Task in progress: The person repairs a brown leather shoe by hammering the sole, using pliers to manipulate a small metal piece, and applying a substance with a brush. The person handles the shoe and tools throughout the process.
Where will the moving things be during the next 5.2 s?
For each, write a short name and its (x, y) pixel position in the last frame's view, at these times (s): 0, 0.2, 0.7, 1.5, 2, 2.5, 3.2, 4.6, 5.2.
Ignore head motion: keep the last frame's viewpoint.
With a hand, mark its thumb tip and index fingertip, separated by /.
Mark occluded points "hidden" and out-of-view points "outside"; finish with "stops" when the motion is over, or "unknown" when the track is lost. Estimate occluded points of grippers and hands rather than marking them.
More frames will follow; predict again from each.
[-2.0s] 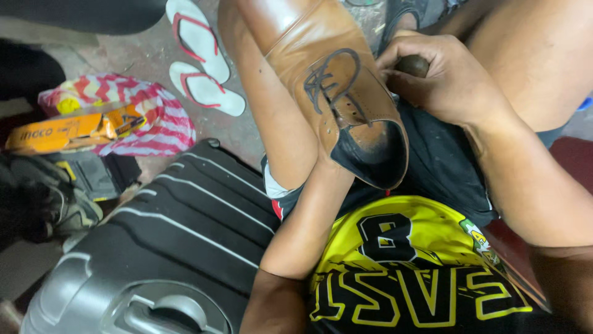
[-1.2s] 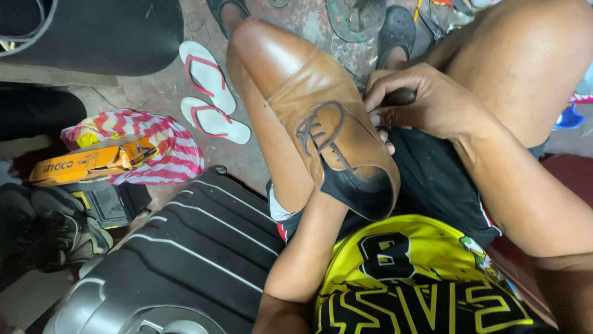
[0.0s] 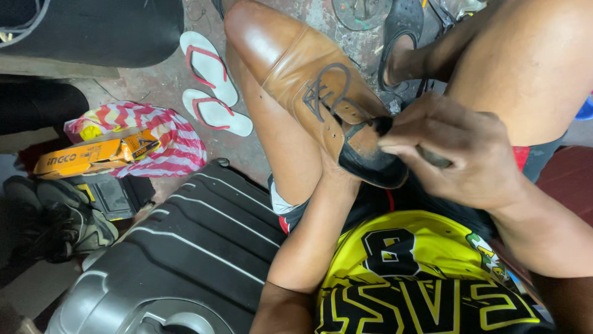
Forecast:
brown leather lace-up shoe: (315, 91) (318, 88) (313, 88) (315, 87) (315, 88) (305, 88) (303, 91) (303, 96) (306, 90)
wooden-handled awl: (432, 156) (419, 161) (386, 158) hidden hidden (380, 152) (370, 158) (413, 176) (463, 116)
left hand: (347, 108)/(368, 93) (346, 107)/(367, 91) (340, 109)/(359, 90) (332, 110)/(349, 88) (331, 112)/(348, 91) (328, 114)/(347, 95) (327, 115)/(347, 97) (338, 108)/(363, 92) (320, 108)/(328, 87)
right hand: (392, 144)/(389, 136) (383, 144)/(379, 134) (372, 143)/(371, 138) (398, 140)/(384, 125) (392, 141)/(375, 129) (363, 145)/(368, 142) (363, 147)/(368, 144) (373, 172)/(374, 150) (407, 102)/(382, 102)

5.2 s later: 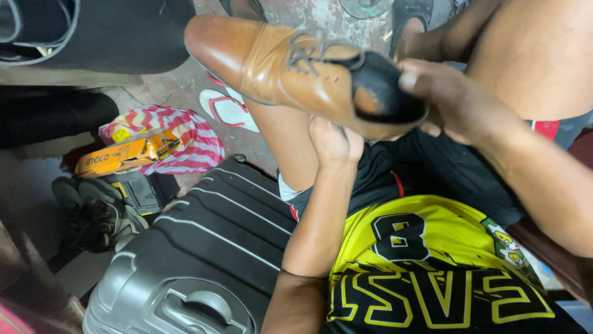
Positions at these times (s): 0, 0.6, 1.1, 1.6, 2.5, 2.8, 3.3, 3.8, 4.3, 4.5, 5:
brown leather lace-up shoe: (308, 78) (376, 80) (423, 126) (389, 42) outside outside outside outside outside stops
wooden-handled awl: (466, 91) outside (457, 31) (489, 27) (513, 23) (513, 23) (513, 23) hidden hidden hidden hidden
left hand: (323, 95)/(332, 74) (171, 129)/(176, 95) (414, 109)/(412, 53) (406, 30)/outside outside outside outside outside outside stops
right hand: (406, 81)/(383, 84) (491, 49)/outside (449, 76)/(461, 47) outside (479, 44)/(484, 42) (454, 87)/(457, 88) (465, 108)/(468, 109) (569, 61)/(568, 62) (560, 6)/(567, 0) (485, 12)/(493, 2) (460, 11)/outside

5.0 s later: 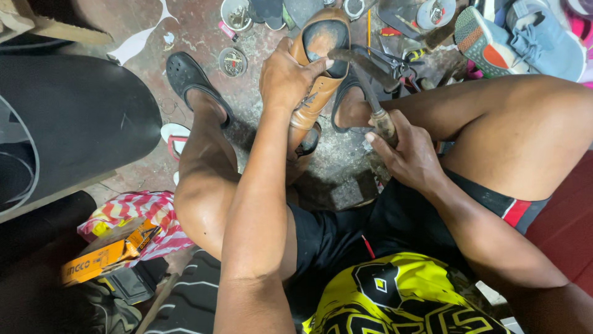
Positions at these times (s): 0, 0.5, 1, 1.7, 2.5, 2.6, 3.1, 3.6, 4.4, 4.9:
left hand: (329, 64)/(297, 47) (333, 65)/(293, 44) (335, 62)/(302, 47) (332, 62)/(301, 50) (333, 61)/(296, 47) (332, 60)/(301, 47) (320, 64)/(310, 52) (321, 63)/(300, 56) (321, 63)/(298, 56) (321, 62)/(295, 53)

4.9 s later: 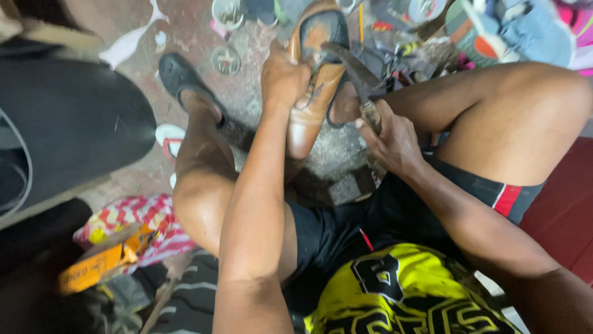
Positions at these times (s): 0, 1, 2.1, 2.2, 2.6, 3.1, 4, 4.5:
brown leather lace-up shoe: (315, 78) (316, 77) (296, 83) (294, 82) (304, 85) (309, 88) (358, 154) (302, 257)
wooden-handled awl: hidden hidden (428, 78) (428, 78) (428, 78) (420, 72) (529, 53) (415, 166)
curved-head hammer with wooden grip: (361, 93) (364, 89) (414, 141) (405, 143) hidden hidden hidden hidden
left hand: (313, 57)/(288, 49) (309, 56)/(278, 44) (301, 61)/(286, 51) (299, 59)/(286, 44) (302, 68)/(296, 44) (306, 67)/(304, 58) (364, 126)/(356, 92) (342, 225)/(336, 199)
right hand: (362, 122)/(375, 117) (363, 119)/(371, 113) (421, 153)/(431, 148) (411, 155)/(420, 151) (412, 124)/(421, 110) (414, 75)/(426, 60) (536, 56)/(515, 70) (395, 206)/(389, 198)

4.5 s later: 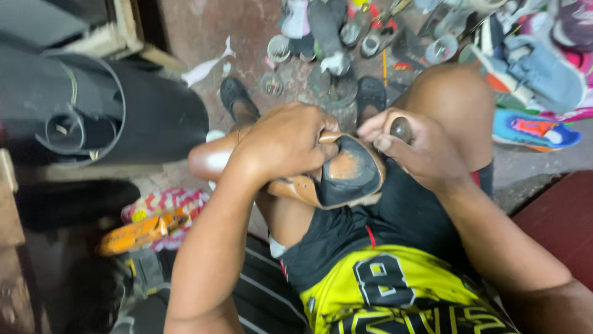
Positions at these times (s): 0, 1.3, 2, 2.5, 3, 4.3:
brown leather lace-up shoe: (298, 174) (279, 120) (283, 129) (281, 133) (300, 132) (318, 124)
wooden-handled awl: (400, 130) (367, 150) (346, 163) (342, 163) hidden hidden
left hand: (330, 147)/(329, 134) (284, 144)/(304, 131) (285, 153)/(302, 138) (285, 156)/(301, 140) (289, 159)/(304, 142) (311, 152)/(325, 138)
right hand: (375, 144)/(374, 143) (345, 153)/(348, 161) (323, 168)/(327, 150) (322, 170)/(325, 152) (347, 172)/(340, 165) (356, 172)/(369, 166)

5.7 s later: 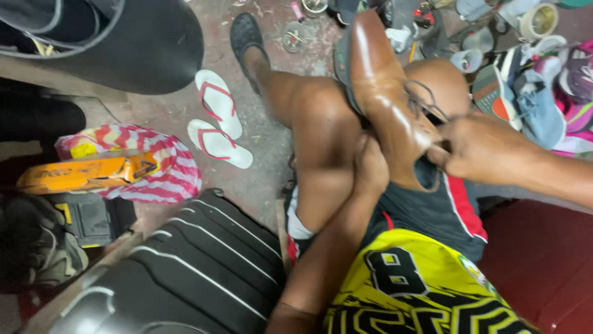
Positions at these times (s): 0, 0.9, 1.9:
brown leather lace-up shoe: (391, 102) (360, 107) (320, 97)
wooden-handled awl: (443, 146) hidden (442, 88)
left hand: (367, 127)/(380, 116) (358, 133)/(372, 124) (320, 124)/(335, 114)
right hand: (423, 157)/(436, 154) (458, 185)/(422, 154) (428, 98)/(446, 85)

